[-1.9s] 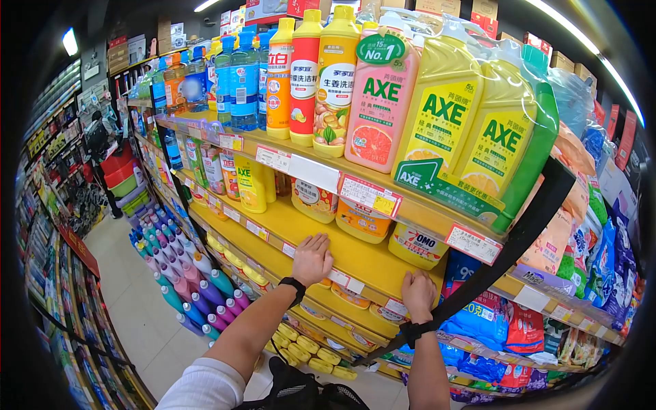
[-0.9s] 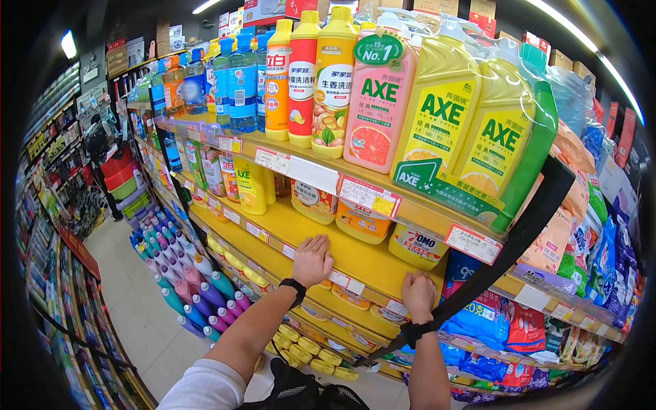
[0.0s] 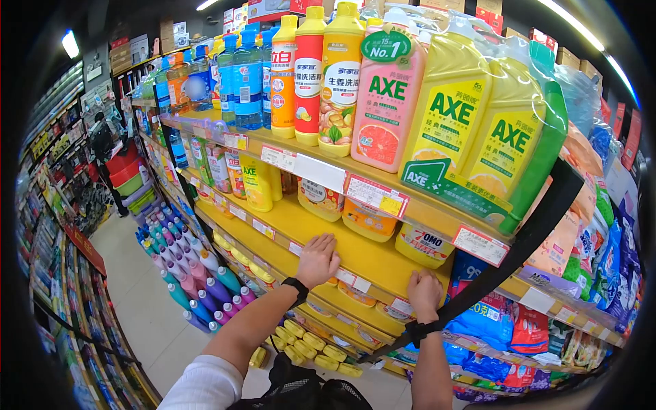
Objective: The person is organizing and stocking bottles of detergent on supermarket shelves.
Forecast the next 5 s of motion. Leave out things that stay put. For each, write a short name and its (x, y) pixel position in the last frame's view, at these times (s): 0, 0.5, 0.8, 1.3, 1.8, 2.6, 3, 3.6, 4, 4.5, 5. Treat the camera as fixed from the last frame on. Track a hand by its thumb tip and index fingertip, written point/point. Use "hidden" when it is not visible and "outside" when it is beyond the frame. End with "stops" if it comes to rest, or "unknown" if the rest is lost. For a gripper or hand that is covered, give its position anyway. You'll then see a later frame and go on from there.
yellow detergent jug with red label: (320, 199) (320, 199) (320, 198) (310, 193) (302, 205) (310, 208) (335, 220) (417, 246) (413, 244) (407, 243) (407, 243)
yellow detergent jug with orange label: (369, 220) (369, 220) (369, 220) (369, 220) (369, 220) (334, 207) (326, 205) (315, 202) stops
yellow OMO detergent jug: (424, 245) (424, 245) (424, 245) (424, 245) (422, 247) (365, 223) stops
left hand: (336, 253)/(332, 241) (331, 196)/(333, 179) (337, 186)/(339, 179) (334, 176)/(335, 167) (320, 204)/(323, 178) (318, 211)/(323, 175) (343, 226)/(349, 189) (440, 257)/(444, 244) (427, 253)/(434, 239) (319, 244)/(317, 232) (314, 243)/(316, 232)
right hand: (415, 274)/(420, 279) (416, 274)/(420, 282) (417, 273)/(421, 283) (417, 272)/(422, 283) (434, 262)/(454, 252) (371, 237)/(395, 219) (355, 259)/(389, 240) (420, 267)/(442, 254) (422, 265)/(440, 255) (411, 268)/(414, 279) (412, 269)/(414, 281)

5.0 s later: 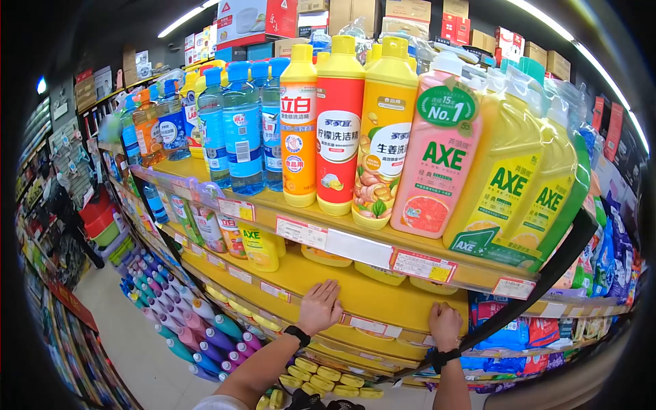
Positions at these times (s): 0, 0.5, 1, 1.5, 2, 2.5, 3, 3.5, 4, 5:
yellow detergent jug with orange label: (326, 256) (326, 256) (326, 256) (326, 256) (326, 256) (326, 256) (326, 256) (337, 259) (334, 261) (323, 270)
left hand: (338, 301)/(336, 288) (337, 300)/(336, 288) (337, 300)/(336, 288) (337, 300)/(336, 288) (337, 300)/(336, 288) (340, 294)/(338, 274) (349, 250)/(350, 238) (359, 235)/(358, 220) (357, 238)/(356, 222) (329, 277)/(337, 236)
right hand: (436, 305)/(439, 314) (436, 304)/(438, 314) (437, 304)/(438, 313) (437, 304)/(438, 313) (437, 304)/(439, 313) (436, 304)/(439, 313) (437, 304)/(439, 313) (437, 304)/(439, 314) (437, 304)/(439, 313) (440, 278)/(458, 263)

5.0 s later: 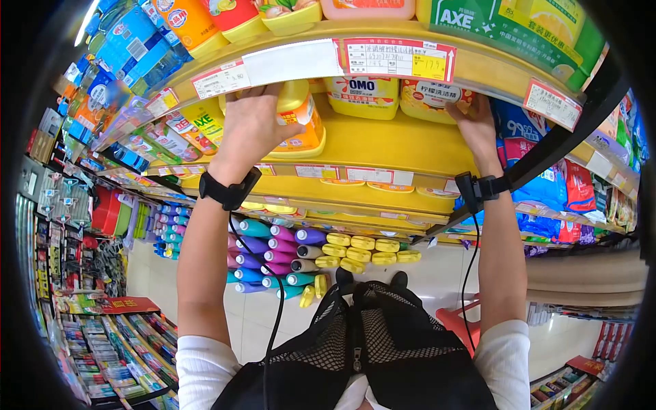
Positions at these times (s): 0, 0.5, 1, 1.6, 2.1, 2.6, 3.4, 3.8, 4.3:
yellow detergent jug with red label: (433, 100) (380, 97) (372, 93) stops
yellow detergent jug with orange label: (290, 123) (293, 123) (341, 120) (467, 121) (468, 110) (466, 109) (448, 96) stops
yellow OMO detergent jug: (363, 96) (327, 99) (324, 98) (320, 97) (320, 97) (320, 97) (303, 94) (299, 94) (297, 94)
left hand: (294, 127)/(282, 74) (290, 129)/(280, 76) (335, 130)/(341, 73) (484, 148)/(506, 135) (489, 116)/(494, 100) (465, 100)/(466, 83) (345, 107)/(334, 104) (329, 121)/(320, 113) (297, 140)/(293, 133)
right hand: (447, 103)/(466, 83) (395, 107)/(413, 80) (400, 151)/(423, 116) (453, 164)/(481, 138) (467, 127)/(504, 103) (459, 144)/(472, 122) (452, 148)/(455, 139) (453, 147)/(455, 138) (438, 143)/(444, 136)

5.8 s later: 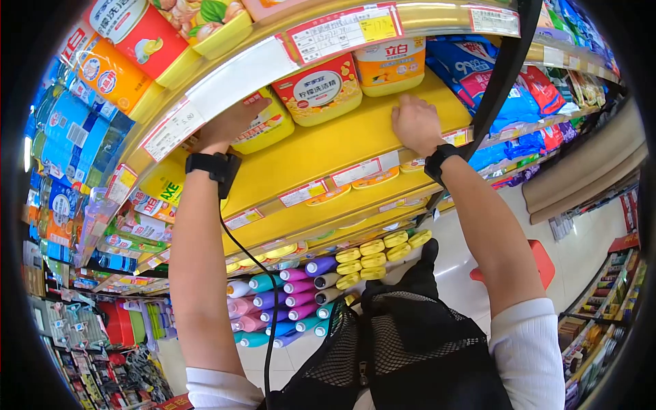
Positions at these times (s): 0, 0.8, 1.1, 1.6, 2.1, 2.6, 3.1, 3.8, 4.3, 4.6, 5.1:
yellow detergent jug with red label: (319, 90) (319, 90) (319, 90) (319, 90) (319, 90) (319, 90) (319, 90) (279, 118) (250, 130) (233, 138) (233, 138)
yellow detergent jug with orange label: (391, 67) (391, 67) (391, 67) (391, 67) (391, 67) (391, 67) (391, 72) (320, 97) (296, 105) stops
yellow OMO detergent jug: (257, 123) (259, 124) (260, 124) (260, 127) (256, 151) (251, 148) (253, 150) (255, 147) (254, 148) (267, 140) (361, 98)
left hand: (270, 101)/(246, 76) (277, 95)/(255, 77) (271, 94)/(252, 77) (268, 95)/(241, 72) (261, 117)/(229, 95) (258, 121)/(230, 103) (262, 122)/(230, 100) (262, 121)/(232, 101) (262, 122)/(230, 101) (286, 112)/(254, 87) (416, 73)/(394, 39)
right hand: (397, 108)/(404, 107) (397, 109)/(406, 110) (397, 110)/(404, 109) (396, 109)/(405, 108) (396, 108)/(406, 110) (425, 65)/(430, 48) (407, 50)/(409, 37) (332, 84)/(339, 60) (319, 144)/(334, 111) (307, 171)/(322, 125) (386, 132)/(401, 104)

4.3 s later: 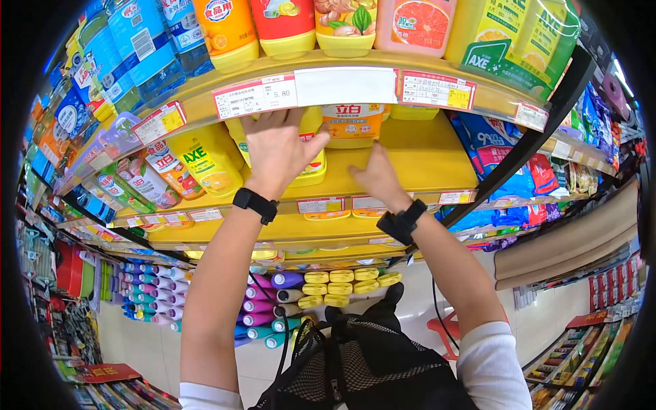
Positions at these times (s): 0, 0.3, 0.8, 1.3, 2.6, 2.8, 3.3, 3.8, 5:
yellow detergent jug with red label: (291, 129) (273, 131) stops
yellow OMO detergent jug: (295, 148) (310, 145) (403, 139) (424, 141) (427, 122) stops
left hand: (320, 128)/(303, 97) (347, 128)/(330, 95) (457, 136)/(452, 104) (477, 122)/(470, 107) (324, 166)/(310, 148) (288, 177)/(273, 167) (276, 184)/(272, 170) (276, 184)/(272, 169) (333, 159)/(317, 132)
right hand: (350, 166)/(370, 141) (335, 186)/(360, 150) (410, 175)/(428, 154) (434, 154)/(449, 137) (413, 154)/(419, 153) stops

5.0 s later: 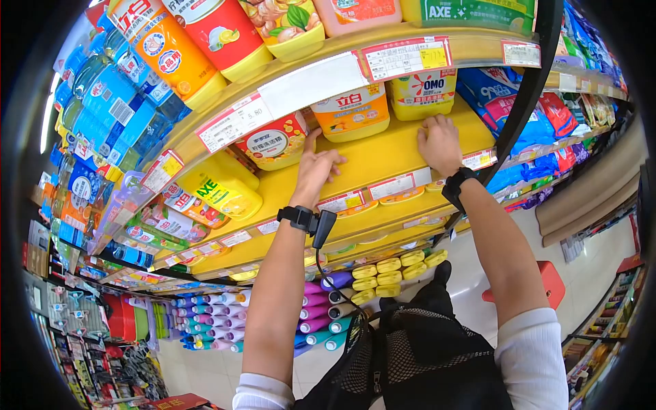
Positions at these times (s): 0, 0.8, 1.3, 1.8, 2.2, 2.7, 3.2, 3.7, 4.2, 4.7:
yellow detergent jug with red label: (273, 142) (283, 141) (287, 140) (288, 143) (296, 163) (304, 159) (311, 156) (312, 155) (396, 124) (423, 97)
yellow detergent jug with orange label: (352, 114) (352, 114) (352, 114) (352, 114) (352, 114) (352, 114) (345, 125) (314, 133) (308, 133) (300, 132)
yellow OMO detergent jug: (423, 93) (423, 93) (423, 93) (423, 93) (423, 93) (422, 99) (398, 110) (353, 124) (351, 120) (348, 117)
left hand: (338, 155)/(317, 133) (281, 108)/(267, 92) (301, 109)/(284, 85) (303, 107)/(290, 85) (312, 133)/(283, 107) (309, 124)/(277, 106) (307, 124)/(285, 106) (312, 124)/(286, 104) (406, 97)/(386, 74) (473, 74)/(461, 56)
right hand: (422, 131)/(426, 125) (423, 132)/(427, 126) (424, 131)/(427, 126) (424, 131)/(428, 126) (423, 132)/(427, 126) (435, 83)/(444, 65) (409, 98)/(410, 83) (369, 133)/(380, 94) (403, 162)/(413, 120) (442, 119)/(449, 88)

